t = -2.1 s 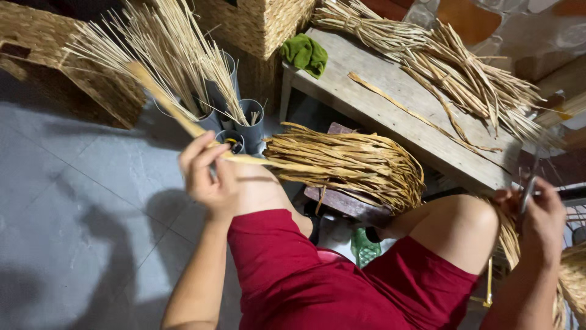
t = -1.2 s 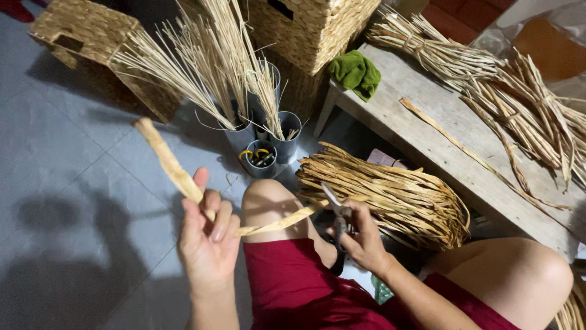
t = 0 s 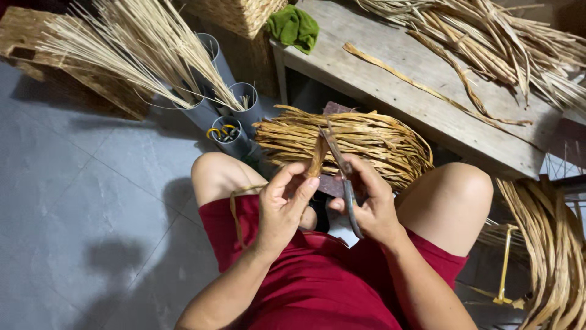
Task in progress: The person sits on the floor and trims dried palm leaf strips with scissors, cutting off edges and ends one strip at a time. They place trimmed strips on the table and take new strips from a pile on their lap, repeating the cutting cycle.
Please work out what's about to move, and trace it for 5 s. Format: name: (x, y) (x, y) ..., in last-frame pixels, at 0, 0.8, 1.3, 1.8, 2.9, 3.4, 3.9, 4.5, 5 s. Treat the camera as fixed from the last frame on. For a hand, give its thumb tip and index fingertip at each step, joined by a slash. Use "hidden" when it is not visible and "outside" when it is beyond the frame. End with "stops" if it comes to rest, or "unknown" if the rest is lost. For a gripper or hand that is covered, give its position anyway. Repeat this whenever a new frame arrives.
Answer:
metal scissors: (344, 170) (324, 188) (321, 190) (328, 191) (321, 192) (341, 188) (481, 147) (445, 148) (347, 185)
dried palm leaf strip: (240, 229) (284, 264) (280, 265) (307, 244) (301, 259) (298, 212) (367, 199) (288, 215) (276, 233)
left hand: (315, 180)/(317, 169) (279, 183)/(287, 156) (276, 185)/(284, 167) (307, 189)/(302, 184) (300, 187)/(293, 184) (303, 204)/(300, 198) (265, 169)/(273, 167) (195, 157)/(200, 138) (272, 189)/(282, 168)
right hand: (330, 206)/(346, 159) (314, 227)/(322, 173) (313, 228)/(321, 176) (314, 228)/(328, 176) (316, 221)/(326, 185) (317, 212)/(324, 184) (438, 182)/(446, 151) (428, 167)/(446, 141) (345, 220)/(344, 174)

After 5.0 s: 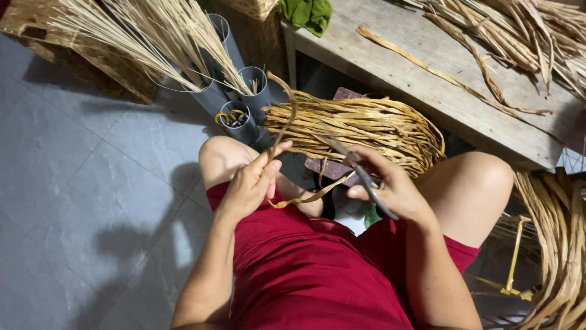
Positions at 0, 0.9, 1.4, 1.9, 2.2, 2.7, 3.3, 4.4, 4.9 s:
metal scissors: (353, 160) (327, 172) outside outside outside (439, 69) (444, 74) (350, 132) (341, 134)
dried palm leaf strip: (279, 204) (318, 196) (452, 153) (503, 44) (461, 74) stops
dried palm leaf strip: hidden hidden hidden hidden hidden hidden (370, 99) (294, 127) (305, 134)
left hand: (277, 161)/(287, 142) (321, 210)/(322, 213) (301, 172)/(299, 168) (381, 52)/(380, 18) (343, 94)/(344, 84) (337, 107)/(339, 101) (342, 95)/(338, 91) (282, 128)/(273, 116) (304, 129)/(301, 106)
right hand: (349, 194)/(351, 149) (322, 189)/(323, 157) outside unknown

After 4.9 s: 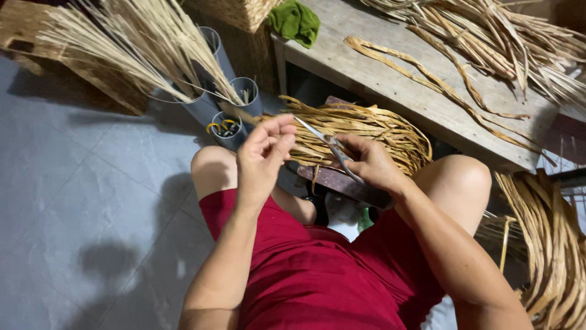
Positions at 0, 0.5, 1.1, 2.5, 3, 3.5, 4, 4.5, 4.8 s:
metal scissors: (330, 141) (335, 140) (361, 115) (362, 140) (330, 151) (333, 144) (372, 117) (454, 91) (513, 94)
dried palm leaf strip: (293, 142) (325, 159) (164, 130) (292, 166) (282, 177) (306, 183) (328, 163) (358, 137) (362, 127)
left hand: (291, 137)/(288, 114) (330, 167)/(327, 162) (155, 139)/(164, 145) (271, 121)/(284, 123) (303, 146)/(301, 146) (297, 150)/(305, 148) (333, 175)/(350, 189) (237, 128)/(242, 118) (223, 122)/(227, 111)
right hand: (336, 166)/(331, 140) (336, 160)/(332, 134) (355, 137)/(359, 114) (353, 164)/(356, 128) (331, 180)/(329, 148) (329, 175)/(325, 144) (354, 150)/(353, 129) (434, 125)/(433, 108) (490, 109)/(492, 99)

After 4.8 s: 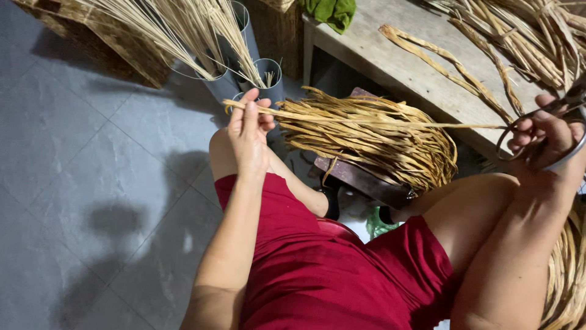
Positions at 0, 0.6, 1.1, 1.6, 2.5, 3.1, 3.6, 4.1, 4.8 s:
metal scissors: (570, 105) outside outside (576, 99) (549, 87) (445, 77) (375, 113) (427, 92) (384, 116)
dried palm leaf strip: (394, 124) (470, 54) (496, 90) stops
dried palm leaf strip: hidden hidden hidden hidden (406, 106) (421, 95) (364, 126) (320, 133) (314, 152)
left hand: (248, 105)/(253, 92) (360, 17)/(363, 19) (386, 93)/(388, 88) (378, 112)/(383, 106) (386, 109)/(383, 106) (408, 112)/(407, 104) (369, 119)/(390, 99) (342, 118)/(354, 111) (328, 141)/(345, 136)
right hand: (540, 119)/(543, 109) outside outside (579, 80)/outside (535, 77)/(549, 69) (431, 104)/(438, 76) (388, 137)/(382, 106) (413, 128)/(417, 93) (384, 141)/(376, 124)

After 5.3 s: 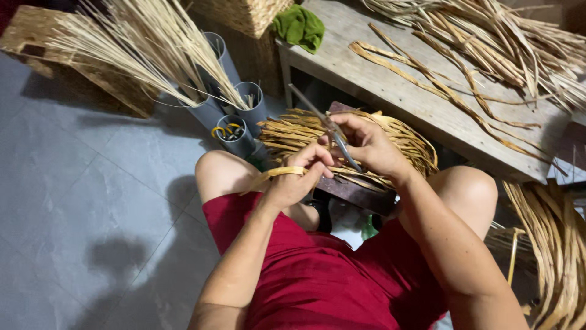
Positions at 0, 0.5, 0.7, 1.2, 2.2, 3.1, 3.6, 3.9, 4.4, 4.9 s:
metal scissors: (331, 128) (371, 116) (382, 120) (387, 95) (348, 154) (322, 151) (458, 67) (447, 66) (433, 65) (400, 81)
dried palm leaf strip: (300, 170) (308, 141) (298, 134) (294, 185) (302, 195) (306, 154) (426, 66) hidden hidden hidden
dried palm leaf strip: hidden hidden hidden hidden hidden hidden hidden hidden (365, 113) (381, 102)
left hand: (324, 163)/(327, 163) (276, 137)/(278, 130) (221, 118)/(227, 109) (256, 133)/(261, 118) (319, 159)/(314, 172) (295, 147)/(305, 140) (293, 137)/(297, 125) (301, 134)/(305, 127) (352, 110)/(360, 104) (363, 99)/(363, 95)
right hand: (335, 148)/(328, 123) (372, 138)/(364, 116) (394, 138)/(388, 118) (386, 126)/(392, 100) (359, 186)/(346, 149) (329, 174)/(320, 148) (488, 54)/(484, 55) unknown

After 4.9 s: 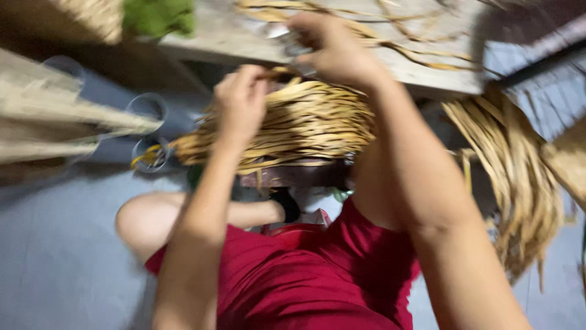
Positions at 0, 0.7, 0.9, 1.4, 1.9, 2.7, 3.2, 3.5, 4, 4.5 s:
metal scissors: (293, 46) (229, 123) (231, 127) (304, 136) (262, 124) (280, 123) (275, 114) (278, 109) (249, 153) (256, 149)
dried palm leaf strip: (284, 78) (230, 115) (201, 129) (235, 168) (261, 199) (240, 211) (236, 219) (236, 219) (149, 217) (223, 235)
left hand: (262, 81)/(260, 77) (188, 132)/(207, 133) (151, 131)/(159, 129) (132, 172)/(142, 148) (233, 169)/(239, 151) (234, 175)/(236, 158) (227, 176)/(231, 157) (216, 173)/(218, 154) (56, 237)/(64, 217) (153, 166)/(171, 149)
right hand: (299, 66)/(285, 34) (238, 144)/(218, 113) (247, 145)/(228, 119) (309, 146)/(286, 123) (282, 168)/(262, 117) (298, 163)/(275, 117) (297, 150)/(277, 115) (287, 142)/(272, 109) (260, 170)/(240, 148) (263, 148)/(248, 132)

